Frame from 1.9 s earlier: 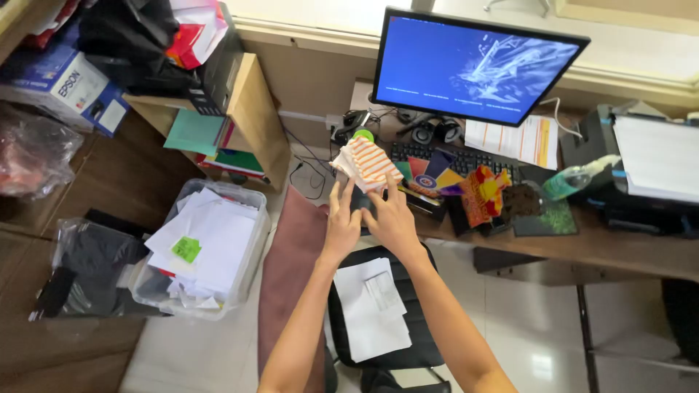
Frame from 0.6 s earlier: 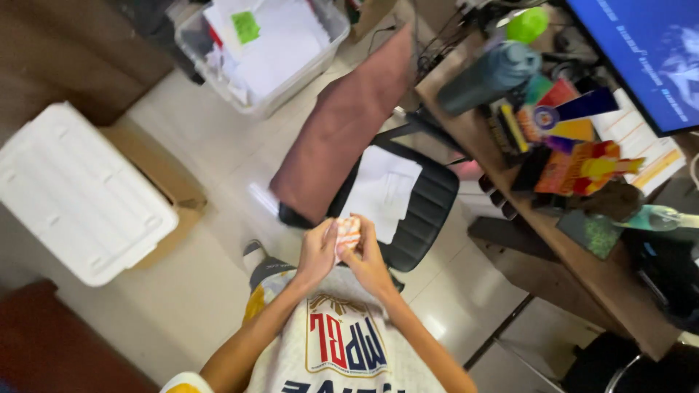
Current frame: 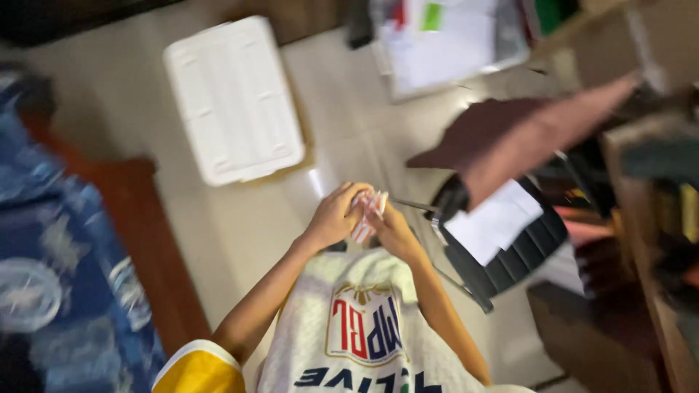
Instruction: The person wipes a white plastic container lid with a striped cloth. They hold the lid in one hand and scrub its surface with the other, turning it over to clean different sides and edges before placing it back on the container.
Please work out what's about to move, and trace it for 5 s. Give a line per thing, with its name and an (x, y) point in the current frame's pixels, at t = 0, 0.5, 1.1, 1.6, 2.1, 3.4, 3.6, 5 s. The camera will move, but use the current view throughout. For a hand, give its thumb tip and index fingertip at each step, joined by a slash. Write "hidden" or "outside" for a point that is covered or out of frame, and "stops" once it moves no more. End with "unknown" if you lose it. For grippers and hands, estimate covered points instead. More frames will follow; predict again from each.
orange and white striped cloth: (368, 213) (276, 163) (284, 102) (286, 112) (288, 113) (242, 134) (238, 152) (385, 42)
white plastic container lid: (234, 100) (234, 100) (234, 100) (234, 100) (236, 103) (193, 123) (177, 115) (351, 57)
left hand: (361, 202)/(368, 188) (260, 162)/(259, 147) (272, 126)/(267, 122) (280, 134)/(273, 122) (287, 128)/(278, 114) (169, 152)/(155, 159) (143, 153)/(118, 159) (290, 108)/(270, 71)
right hand: (368, 212)/(362, 205) (272, 162)/(270, 158) (270, 96)/(270, 95) (282, 102)/(280, 110) (286, 105)/(286, 111) (254, 126)/(248, 131) (254, 145)/(249, 154) (391, 39)/(394, 30)

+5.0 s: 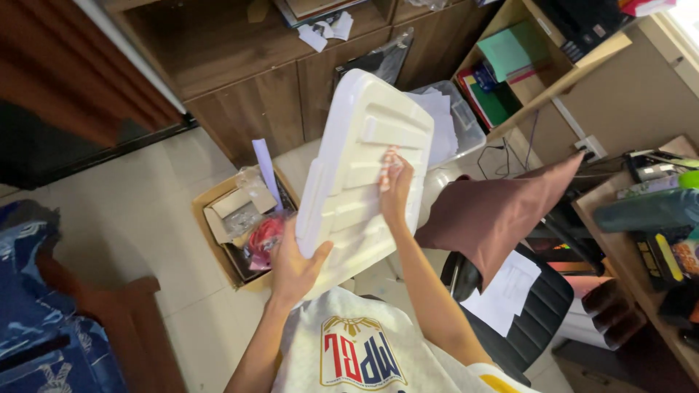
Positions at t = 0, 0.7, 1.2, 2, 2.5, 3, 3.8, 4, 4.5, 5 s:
orange and white striped cloth: (389, 167) (380, 146) (367, 137) (371, 138) (271, 115) (286, 134) (310, 144) (317, 160) (345, 190) (381, 199)
white plastic container lid: (364, 183) (332, 177) (318, 157) (320, 166) (327, 154) (325, 162) (331, 165) (338, 173) (351, 201) (364, 223)
left hand: (330, 244)/(308, 215) (285, 219)/(272, 183) (258, 195)/(254, 161) (250, 199)/(247, 165) (261, 196)/(255, 164) (264, 200)/(257, 171) (274, 203)/(274, 174) (279, 205)/(282, 180) (298, 214)/(304, 190) (324, 207)/(315, 191)
right hand: (395, 165)/(394, 156) (393, 136)/(390, 129) (375, 132)/(382, 123) (376, 133)/(374, 127) (270, 126)/(273, 123) (277, 159)/(283, 138) (297, 156)/(294, 148) (302, 161)/(309, 161) (339, 180)/(342, 195) (382, 192)/(375, 199)

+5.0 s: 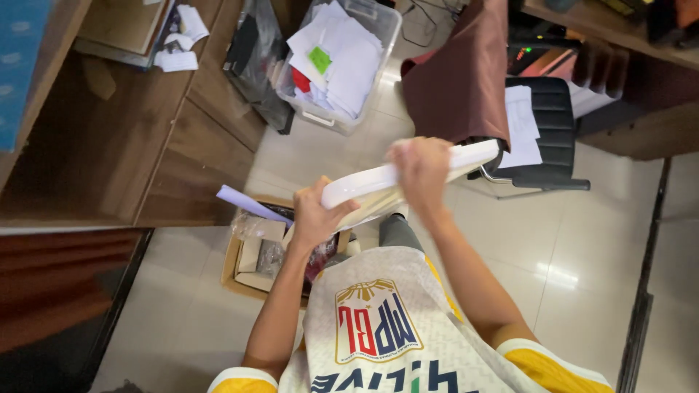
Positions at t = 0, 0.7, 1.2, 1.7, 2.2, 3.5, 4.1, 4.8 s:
orange and white striped cloth: (404, 152) (351, 142) (340, 142) (349, 87) outside outside outside outside
white plastic container lid: (399, 181) (372, 152) (332, 166) (343, 109) outside outside outside outside
left hand: (359, 200)/(337, 194) (333, 172)/(336, 185) (313, 180)/(312, 170) (351, 133)/(354, 132) (394, 3)/(382, 14) outside outside outside
right hand: (402, 145)/(397, 156) (359, 149)/(351, 136) (333, 135)/(348, 143) (345, 77)/(358, 87) outside outside outside outside

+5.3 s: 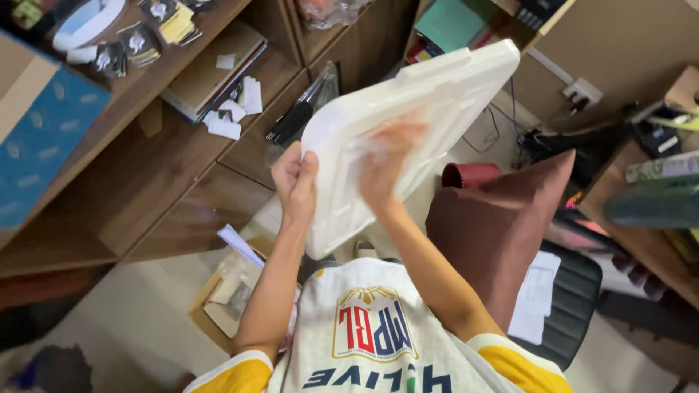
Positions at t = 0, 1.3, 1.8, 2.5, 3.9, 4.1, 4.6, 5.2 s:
orange and white striped cloth: (384, 139) (311, 179) (374, 196) (305, 158) (316, 154) (316, 161) (328, 192) (282, 176)
white plastic container lid: (395, 142) (355, 134) (287, 143) (337, 152) (342, 156) (342, 159) (301, 147) (313, 155)
left hand: (311, 155)/(319, 159) (250, 185)/(268, 178) (178, 215)/(186, 180) (238, 204)/(249, 183) (270, 197)/(287, 207) (271, 201)/(288, 209) (209, 216)/(227, 199) (213, 217)/(232, 200)
right hand: (375, 142)/(379, 130) (303, 187)/(299, 179) (367, 204)/(365, 195) (296, 167)/(295, 157) (313, 173)/(316, 154) (320, 155)/(322, 144) (319, 215)/(327, 190) (282, 191)/(289, 159)

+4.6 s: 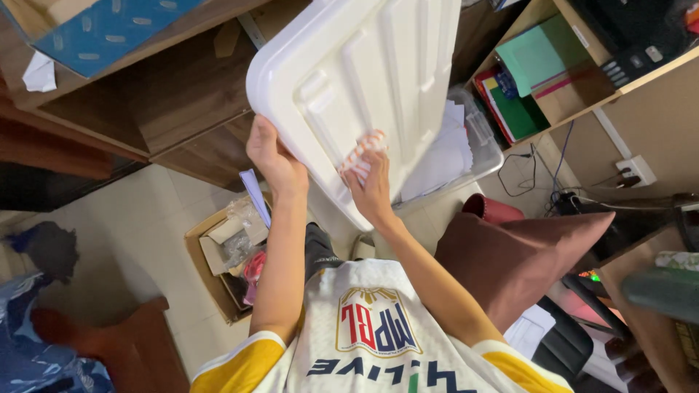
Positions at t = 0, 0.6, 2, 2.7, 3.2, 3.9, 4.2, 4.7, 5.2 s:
orange and white striped cloth: (364, 155) (336, 112) (368, 185) (383, 91) (360, 107) (425, 81) (436, 57) (336, 166) (337, 134)
white plastic container lid: (363, 93) (371, 103) (310, 99) (357, 117) (350, 132) (375, 133) (403, 118) (391, 115) (398, 118)
left hand: (259, 121)/(278, 115) (263, 121)/(283, 117) (194, 122)/(213, 99) (269, 130)/(283, 148) (285, 140)/(289, 159) (322, 202)/(318, 192) (331, 173)/(331, 174) (297, 135)/(325, 132) (308, 135)/(333, 133)
right hand: (347, 173)/(364, 152) (328, 128)/(349, 97) (361, 189)/(370, 171) (366, 83)/(390, 34) (346, 120)/(336, 70) (407, 86)/(410, 39) (402, 70)/(437, 44) (330, 184)/(328, 176) (332, 138)/(332, 136)

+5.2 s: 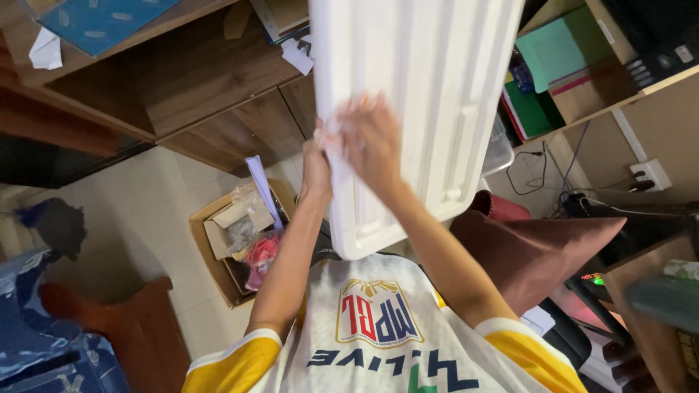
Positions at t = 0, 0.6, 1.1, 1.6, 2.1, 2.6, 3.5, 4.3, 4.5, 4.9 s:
orange and white striped cloth: (349, 124) (379, 193) (359, 141) (382, 133) (370, 77) (367, 178) (354, 128) (378, 179) (366, 148) (353, 123)
white plastic container lid: (413, 109) (373, 94) (395, 97) (398, 96) (402, 101) (361, 86) (380, 91) (356, 88) (371, 91) (381, 98)
left hand: (318, 123)/(344, 123) (276, 115)/(303, 101) (309, 124)/(343, 129) (314, 130)/(345, 132) (320, 140)/(345, 143) (272, 122)/(298, 105) (287, 117)/(321, 111) (255, 116)/(281, 93) (265, 116)/(293, 91) (278, 122)/(313, 100)
right hand: (344, 129)/(344, 127) (374, 206)/(372, 189) (357, 153)/(357, 136) (377, 141)/(379, 126) (389, 94)/(389, 66) (360, 189)/(361, 175) (348, 138)/(348, 112) (374, 195)/(385, 162) (356, 165)/(370, 127) (347, 134)/(357, 105)

